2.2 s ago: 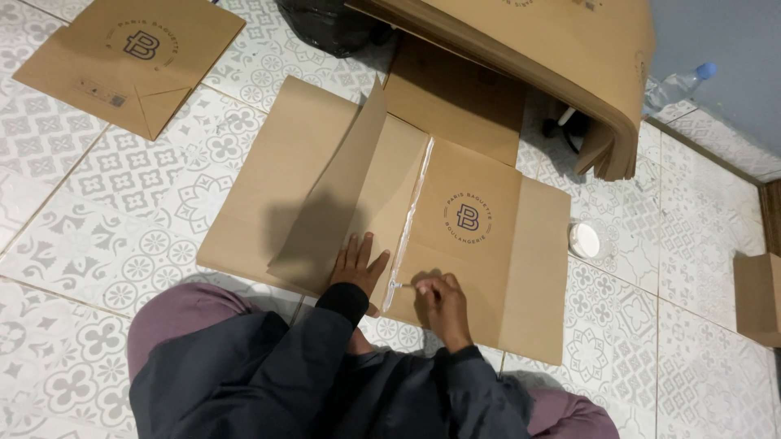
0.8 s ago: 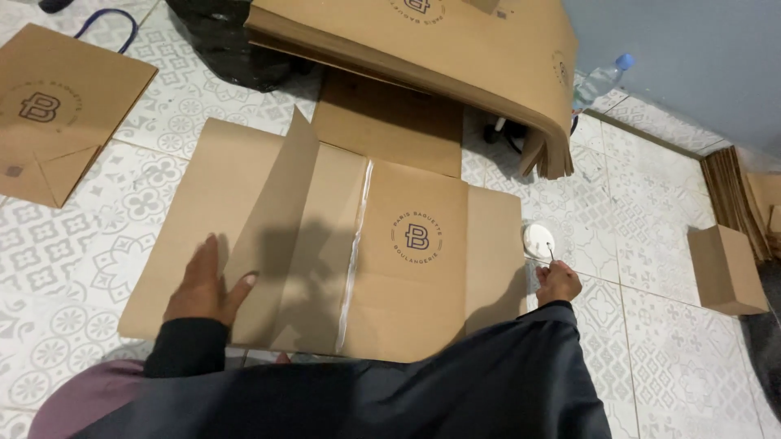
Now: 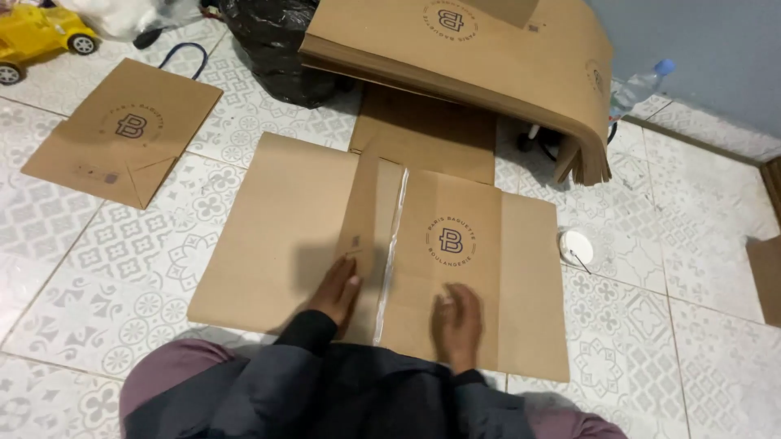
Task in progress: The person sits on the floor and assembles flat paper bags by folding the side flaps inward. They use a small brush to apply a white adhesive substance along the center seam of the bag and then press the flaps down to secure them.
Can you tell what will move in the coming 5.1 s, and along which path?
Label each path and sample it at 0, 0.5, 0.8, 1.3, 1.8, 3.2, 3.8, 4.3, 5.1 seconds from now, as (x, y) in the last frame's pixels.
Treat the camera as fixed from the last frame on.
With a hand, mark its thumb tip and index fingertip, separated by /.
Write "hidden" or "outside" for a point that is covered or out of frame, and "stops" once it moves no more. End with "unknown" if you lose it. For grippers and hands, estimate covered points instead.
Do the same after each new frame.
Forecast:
brown paper bag sheet with logo: (415, 256) (416, 261) (417, 261) (419, 256) (422, 250) (425, 246) (427, 244) stops
left hand: (355, 280)/(350, 259) (372, 291)/(363, 264) (373, 299)/(363, 266) (378, 295)/(367, 266) (371, 259)/(363, 225) (379, 206)/(374, 178) (384, 183)/(377, 156) (374, 227)/(365, 199) (379, 221)/(371, 201)
right hand: (449, 300)/(449, 287) outside/(311, 430) (324, 362)/(320, 344) (377, 303)/(385, 275) (378, 306)/(382, 275) (379, 260)/(388, 230) (378, 256)/(389, 228) (384, 239)/(391, 214) (382, 182)/(398, 167)

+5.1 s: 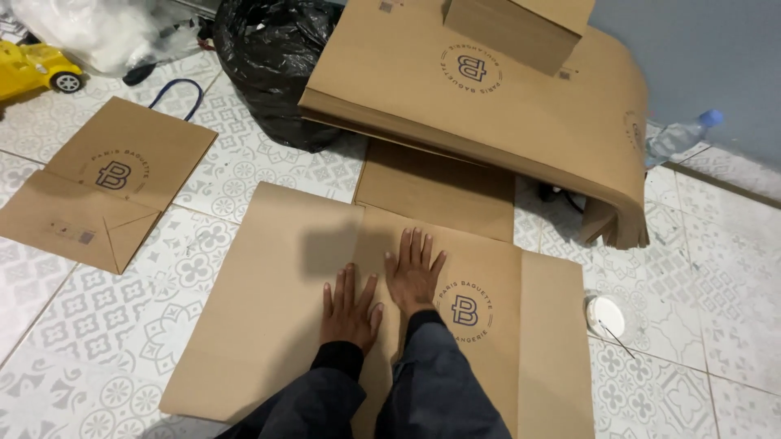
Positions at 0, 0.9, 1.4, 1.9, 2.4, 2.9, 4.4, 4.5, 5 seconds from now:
brown paper bag sheet with logo: (433, 323) (436, 339) (435, 357) (435, 360) (435, 358) (432, 355) (436, 367) (436, 364) (434, 302)
left hand: (382, 304)/(374, 276) (382, 310)/(376, 279) (368, 403)/(349, 365) (365, 391)/(350, 357) (367, 404)/(345, 369) (373, 421)/(351, 377) (318, 408)/(325, 375) (318, 408)/(326, 377) (332, 364)/(326, 337)
right hand: (388, 253)/(406, 232) (385, 340)/(398, 310) (384, 344)/(397, 312) (370, 419)/(380, 386) (373, 421)/(383, 383) (373, 365)/(387, 329) outside outside (516, 400)/(524, 378)

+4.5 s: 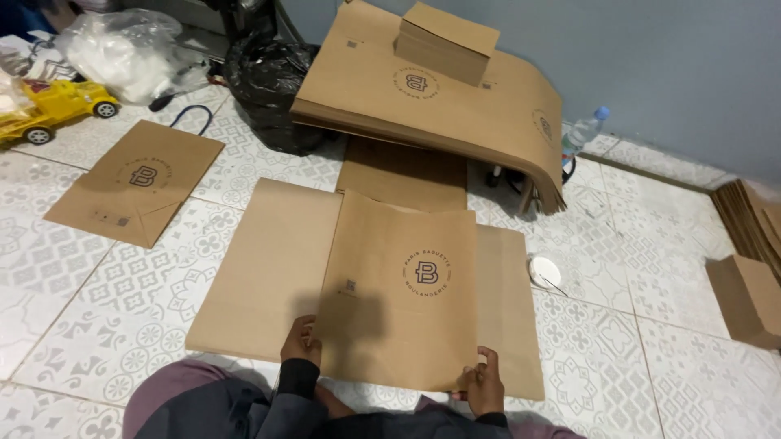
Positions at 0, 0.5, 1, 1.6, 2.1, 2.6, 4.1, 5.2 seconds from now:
brown paper bag sheet with logo: (398, 290) (395, 247) (397, 197) (404, 178) stops
brown paper bag sheet with logo: hidden (380, 298) (380, 298) (380, 298) (380, 298) (380, 298) (370, 286) (375, 283)
left hand: (310, 343)/(316, 319) (319, 308)/(314, 291) (324, 244)/(317, 244) (341, 180)/(332, 181) (356, 197)/(339, 179) (360, 215)/(347, 191) (383, 382)/(387, 345) (337, 298)/(324, 277)
right hand: (469, 368)/(477, 351) (464, 319)/(471, 306) (458, 265)/(466, 259) (461, 217)/(466, 206) (457, 217)/(463, 207) (464, 240)/(475, 222) (512, 342)/(518, 354) (403, 286)/(424, 267)

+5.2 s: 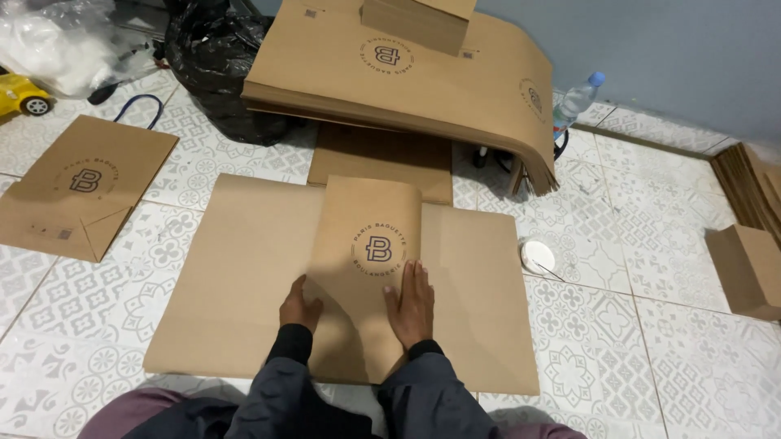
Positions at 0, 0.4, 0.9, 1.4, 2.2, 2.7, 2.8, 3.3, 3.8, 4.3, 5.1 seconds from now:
brown paper bag sheet with logo: (360, 278) (355, 281) (355, 280) (355, 280) (352, 285) (353, 291) (353, 293) (356, 300) stops
left hand: (317, 299)/(302, 277) (346, 303)/(330, 271) (353, 305)/(335, 278) (356, 306)/(336, 278) (364, 298)/(339, 259) (350, 268)/(330, 234) (351, 273)/(332, 239) (355, 285)/(343, 249) (356, 282)/(342, 248) (357, 283)/(343, 248) (361, 287)/(347, 250)
right hand: (386, 286)/(409, 262) (376, 290)/(398, 263) (375, 290)/(395, 266) (376, 291)/(396, 268) (397, 242)/(410, 224) (400, 243)/(415, 222) (402, 250)/(417, 228) (387, 239)/(391, 218) (351, 220)/(357, 204) (375, 227)/(385, 212) (414, 321)/(424, 294)

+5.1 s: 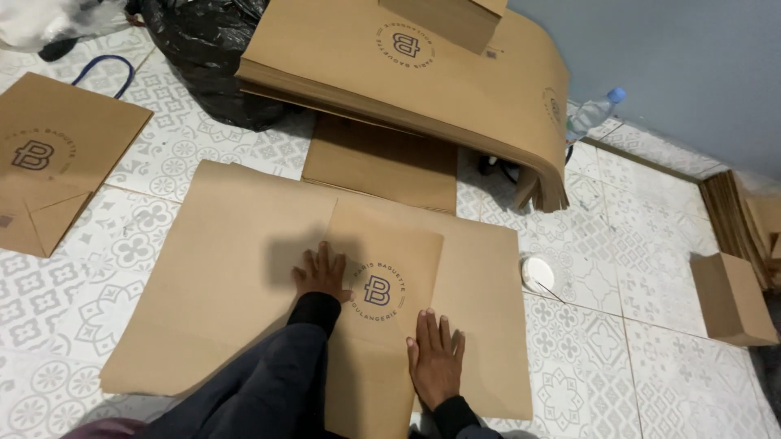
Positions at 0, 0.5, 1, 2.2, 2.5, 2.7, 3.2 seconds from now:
brown paper bag sheet with logo: (348, 307) (347, 297) (335, 293) (316, 298) (336, 302) (340, 301) (343, 299)
left hand: (353, 297)/(340, 256) (353, 285)/(335, 250) (368, 373)/(345, 322) (235, 315)/(186, 292) (273, 329)/(251, 294) (265, 328)/(227, 296) (242, 301)/(212, 286)
right hand: (411, 341)/(423, 313) (415, 313)/(424, 289) (414, 313)/(427, 295) (413, 387)/(425, 391) (450, 390)/(459, 393) (447, 377)/(445, 386) (312, 389)/(320, 352)

